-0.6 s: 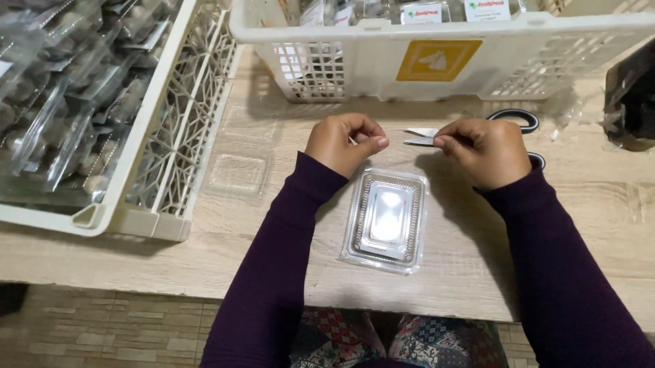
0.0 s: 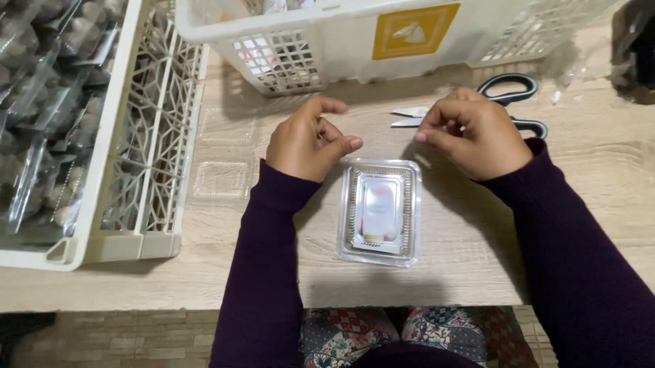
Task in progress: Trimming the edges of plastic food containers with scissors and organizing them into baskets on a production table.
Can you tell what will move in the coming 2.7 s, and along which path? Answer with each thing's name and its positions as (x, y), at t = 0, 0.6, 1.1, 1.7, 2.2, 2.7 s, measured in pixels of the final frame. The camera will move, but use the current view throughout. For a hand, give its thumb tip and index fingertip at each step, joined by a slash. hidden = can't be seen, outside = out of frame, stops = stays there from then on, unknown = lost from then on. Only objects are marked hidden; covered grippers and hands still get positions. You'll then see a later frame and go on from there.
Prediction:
strip of clear tape: (391, 140) (379, 136) (380, 155) stops
left hand: (361, 142)/(344, 115) (345, 131)/(339, 139) (349, 150)/(342, 147) (351, 157)/(340, 137) (345, 159)/(342, 138) (351, 162)/(337, 138)
right hand: (419, 133)/(427, 136) (415, 133)/(421, 136) (413, 152)/(414, 126) (411, 159)/(411, 146) (412, 162)/(409, 149) (407, 164)/(413, 151)

